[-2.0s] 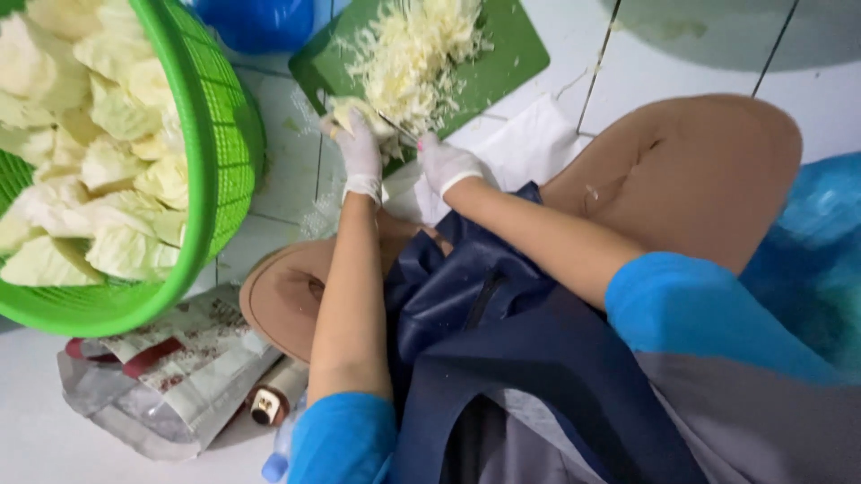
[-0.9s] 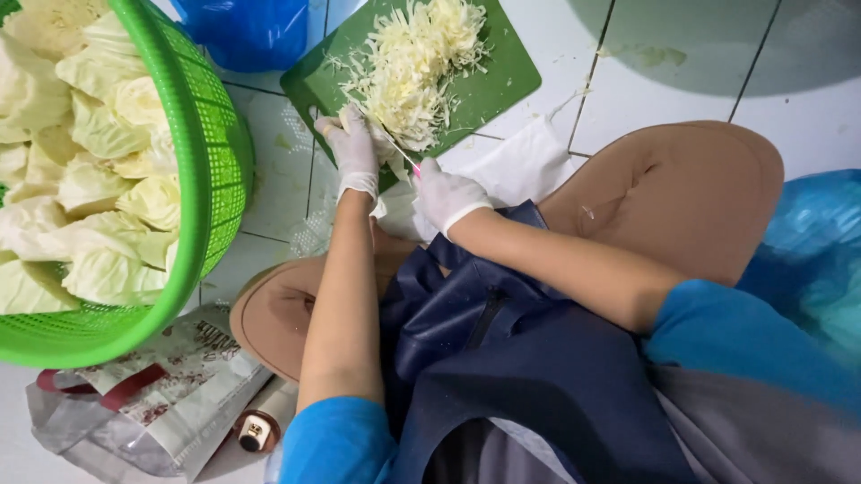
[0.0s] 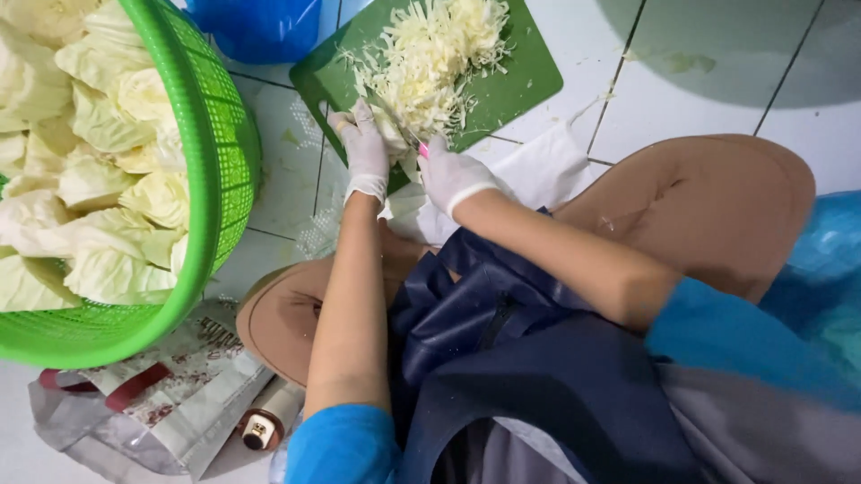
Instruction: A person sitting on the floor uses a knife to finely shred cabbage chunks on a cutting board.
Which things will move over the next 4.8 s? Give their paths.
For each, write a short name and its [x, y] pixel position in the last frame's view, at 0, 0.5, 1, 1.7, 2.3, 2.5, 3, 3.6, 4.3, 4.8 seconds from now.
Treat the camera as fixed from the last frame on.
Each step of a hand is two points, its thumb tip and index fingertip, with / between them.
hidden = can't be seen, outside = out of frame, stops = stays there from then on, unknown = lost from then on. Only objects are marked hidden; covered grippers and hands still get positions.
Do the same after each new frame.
pink-handled knife: [402, 129] [402, 127] [405, 143] [401, 136] [395, 134] [394, 140] [439, 99] [450, 21] [413, 146] [410, 140]
pile of shredded cabbage: [433, 63] [433, 63] [433, 63] [433, 63] [433, 63] [433, 63] [433, 63] [414, 85] [419, 67] [419, 67]
pale cabbage chunk: [381, 129] [379, 131] [372, 128] [377, 132] [375, 127] [376, 138] [378, 131] [380, 132] [388, 109] [395, 124]
left hand: [358, 104]/[358, 118] [357, 102]/[360, 115] [363, 94]/[360, 113] [353, 97]/[354, 111] [352, 98]/[353, 109] [350, 115]/[358, 125] [349, 127]/[366, 128] [379, 133]/[373, 138] [386, 104]/[381, 105] [376, 120]/[377, 128]
right hand: [424, 158]/[441, 156] [420, 156]/[436, 152] [426, 164]/[430, 166] [419, 170]/[437, 170] [415, 156]/[429, 160] [419, 158]/[434, 165] [468, 156]/[473, 136] [444, 78]/[462, 55] [435, 180]/[455, 174] [433, 170]/[453, 167]

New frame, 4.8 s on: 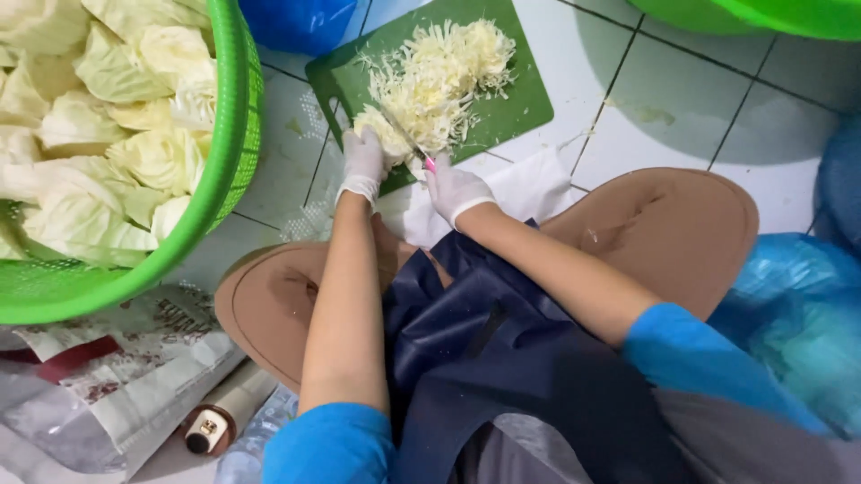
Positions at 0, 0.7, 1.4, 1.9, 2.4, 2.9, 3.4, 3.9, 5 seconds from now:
pink-handled knife: [410, 142] [409, 149] [405, 142] [410, 140] [404, 134] [401, 127] [396, 115] [402, 125] [412, 38]
pale cabbage chunk: [381, 134] [378, 124] [374, 124] [375, 117] [383, 141] stops
right hand: [429, 172]/[444, 174] [424, 179]/[439, 178] [430, 155]/[432, 169] [419, 165]/[432, 164] [424, 161]/[438, 160] [420, 153]/[438, 152] [416, 142]/[428, 140] [421, 149]/[437, 147] [414, 95]/[418, 68]

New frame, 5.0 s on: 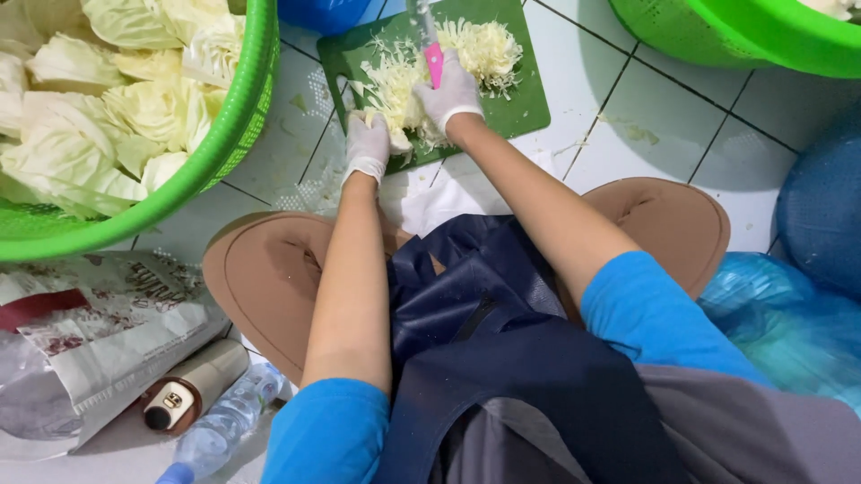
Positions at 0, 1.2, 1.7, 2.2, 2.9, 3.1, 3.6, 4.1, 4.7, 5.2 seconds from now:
pink-handled knife: [428, 34] [408, 133] [411, 129] [415, 136] [392, 137] [390, 136] [421, 118] [408, 144] [408, 140] [412, 158]
pile of shredded cabbage: [437, 70] [434, 78] [434, 78] [434, 78] [434, 78] [434, 78] [455, 72] stops
pale cabbage chunk: [385, 132] [378, 135] [383, 134] [383, 132] [367, 142] [362, 148] [369, 150] [384, 132] [382, 139] [377, 146]
left hand: [376, 117]/[369, 118] [375, 122]/[358, 120] [387, 131]/[359, 121] [387, 130]/[361, 119] [358, 140]/[351, 138] [361, 151]/[337, 141] [356, 148]/[342, 143] [377, 124]/[361, 121] [376, 128]/[368, 130] [376, 136]/[366, 138]
right hand: [423, 88]/[430, 63] [430, 164]/[446, 163] [430, 158]/[444, 159] [442, 158]/[445, 158] [403, 160]/[416, 161] [397, 155]/[409, 159] [434, 140]/[444, 146] [444, 181]/[439, 174] [434, 173]/[435, 171] [438, 185]/[438, 180]

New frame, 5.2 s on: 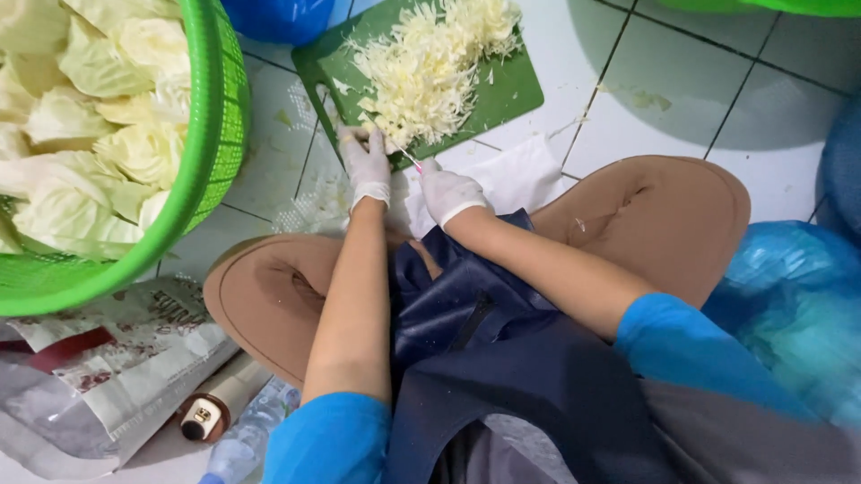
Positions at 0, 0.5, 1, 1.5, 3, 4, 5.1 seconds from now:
pink-handled knife: [405, 153] [406, 139] [402, 142] [397, 135] [388, 125] [408, 57] outside
pile of shredded cabbage: [430, 67] [430, 67] [430, 67] [430, 67] [430, 67] [430, 67] [413, 72]
pale cabbage chunk: [377, 138] [377, 130] [371, 124] [368, 118] [362, 119] outside hidden
left hand: [373, 128]/[365, 132] [377, 124]/[372, 129] [373, 121]/[367, 128] [365, 112]/[364, 125] [371, 119]/[364, 131] outside [316, 125]/[309, 133]
right hand: [435, 179]/[437, 172] [427, 164]/[433, 158] [417, 147]/[428, 162] [415, 160]/[425, 155] [407, 152]/[424, 152] [426, 98]/[439, 94] [530, 27]/[526, 37]

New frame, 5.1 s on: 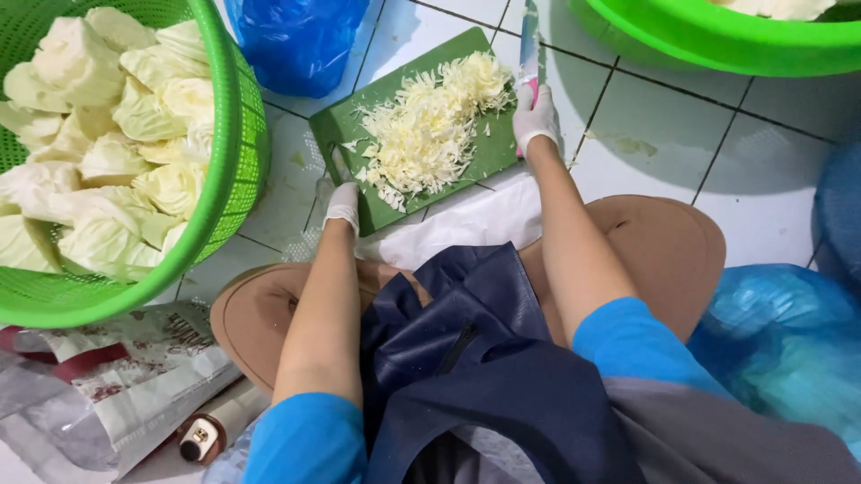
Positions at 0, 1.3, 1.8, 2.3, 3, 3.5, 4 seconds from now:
pink-handled knife: [529, 60] outside outside outside [492, 65] [476, 83] [476, 86]
green cutting board: [420, 132] outside outside outside [430, 166] [419, 118] [429, 126]
pile of shredded cabbage: [428, 128] outside hidden hidden hidden hidden hidden
left hand: [340, 175]/[334, 181] [269, 161]/[238, 128] outside [164, 12]/[140, 2] [351, 214]/[348, 189] [347, 169]/[334, 165] unknown
right hand: [531, 88]/[529, 97] outside outside outside [529, 121]/[539, 93] [498, 117]/[506, 107] [504, 118]/[512, 108]

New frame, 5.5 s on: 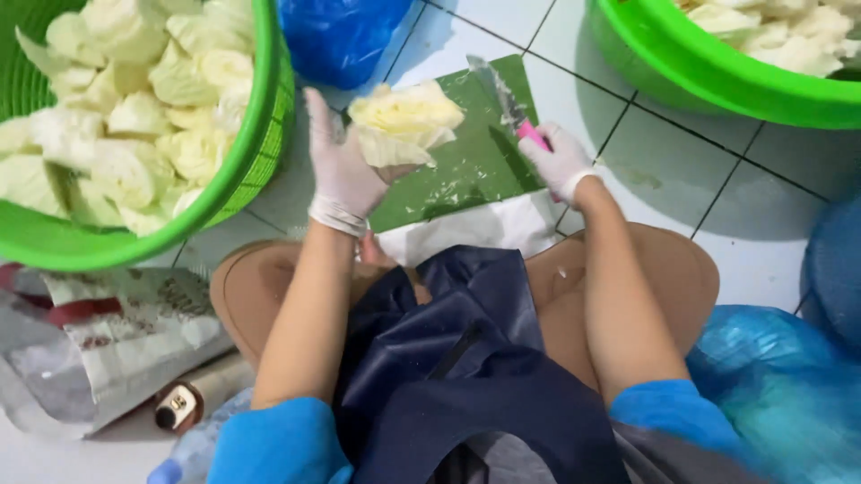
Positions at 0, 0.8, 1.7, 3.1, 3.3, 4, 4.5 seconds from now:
pink-handled knife: [511, 108] [456, 138] [478, 136] [479, 168] [476, 169] [475, 170] [471, 164]
leafy cabbage wedge: [401, 124] [414, 150] [390, 94] [438, 154] [439, 159] stops
left hand: [315, 98]/[380, 88] [400, 125]/[407, 125] [415, 95]/[373, 92] [451, 117]/[441, 133] stops
right hand: [524, 142]/[531, 144] [467, 162]/[469, 166] [491, 165]/[493, 160] [488, 201]/[495, 206] [489, 204]/[492, 210] [483, 202]/[488, 209] [485, 192]/[485, 199]

